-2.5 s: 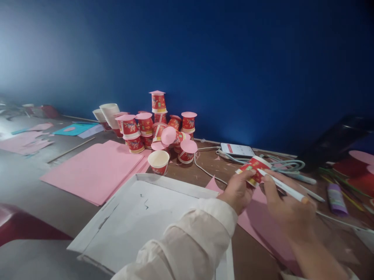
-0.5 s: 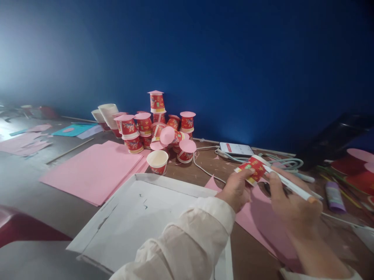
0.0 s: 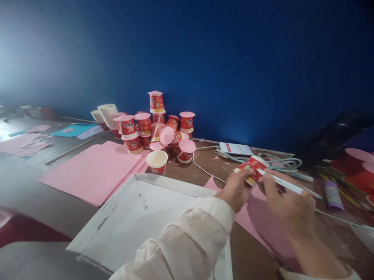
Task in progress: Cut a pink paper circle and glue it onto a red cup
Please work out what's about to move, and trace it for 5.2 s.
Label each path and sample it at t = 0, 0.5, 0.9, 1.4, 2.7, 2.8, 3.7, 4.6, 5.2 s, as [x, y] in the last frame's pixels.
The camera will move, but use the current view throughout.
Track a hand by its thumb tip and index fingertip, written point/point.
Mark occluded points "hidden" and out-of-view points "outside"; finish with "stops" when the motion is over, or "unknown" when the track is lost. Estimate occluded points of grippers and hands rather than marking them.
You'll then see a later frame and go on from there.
red patterned paper cup: [252, 169] [250, 168] [263, 175] [259, 174] [254, 172] stops
white marker with orange end: [283, 183] [296, 185] hidden hidden [295, 187] [295, 186] [291, 185] [289, 185] [287, 185]
left hand: [256, 168]/[253, 167] [251, 167]/[250, 164] [258, 170]/[261, 167] [270, 175]/[265, 173] [260, 171]/[257, 168] stops
right hand: [263, 176]/[261, 173] [277, 172]/[272, 166] [277, 164]/[268, 166] unknown

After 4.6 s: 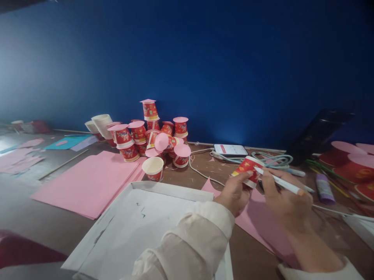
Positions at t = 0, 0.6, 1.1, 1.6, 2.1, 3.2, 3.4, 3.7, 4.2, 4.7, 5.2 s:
white marker with orange end: [280, 181] [279, 182] [278, 182] [277, 182] [288, 182] [287, 181] [287, 181] [286, 181] [285, 182] [284, 181] [278, 183]
left hand: [256, 171]/[251, 168] [254, 171]/[251, 167] [253, 171]/[250, 168] [252, 171]/[250, 168] [253, 171]/[251, 168] [250, 169]/[247, 165] [249, 169]/[246, 167] [248, 169]/[246, 167] [247, 169]/[247, 168] [248, 169]/[245, 168] [251, 168]/[248, 167]
right hand: [266, 170]/[261, 173] [263, 172]/[260, 173] [262, 172]/[260, 173] [261, 172]/[258, 172] [273, 171]/[266, 170] [274, 170]/[268, 171] [273, 171]/[267, 171] [271, 171]/[267, 171] [270, 171]/[264, 174] [269, 172]/[264, 175] [264, 173]/[260, 174]

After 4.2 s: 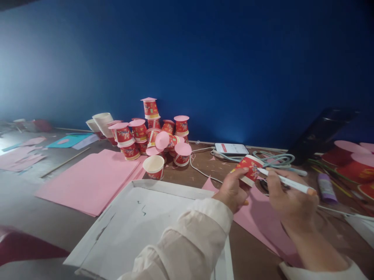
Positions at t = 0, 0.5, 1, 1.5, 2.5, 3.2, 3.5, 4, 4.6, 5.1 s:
white marker with orange end: [286, 181] [286, 180] [280, 182] [278, 181] [282, 181] [286, 180] [285, 179] [285, 180] stops

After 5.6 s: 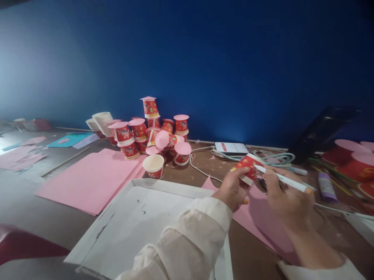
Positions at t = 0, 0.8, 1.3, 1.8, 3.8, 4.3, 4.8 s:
red patterned paper cup: [248, 167] [246, 167] [246, 167] [246, 167] [264, 165] [248, 158] [252, 158]
left hand: [251, 168]/[248, 165] [246, 166]/[244, 162] [246, 166]/[242, 162] [246, 167]/[243, 162] [263, 170]/[263, 172] [247, 165]/[248, 164] [255, 164]/[253, 165]

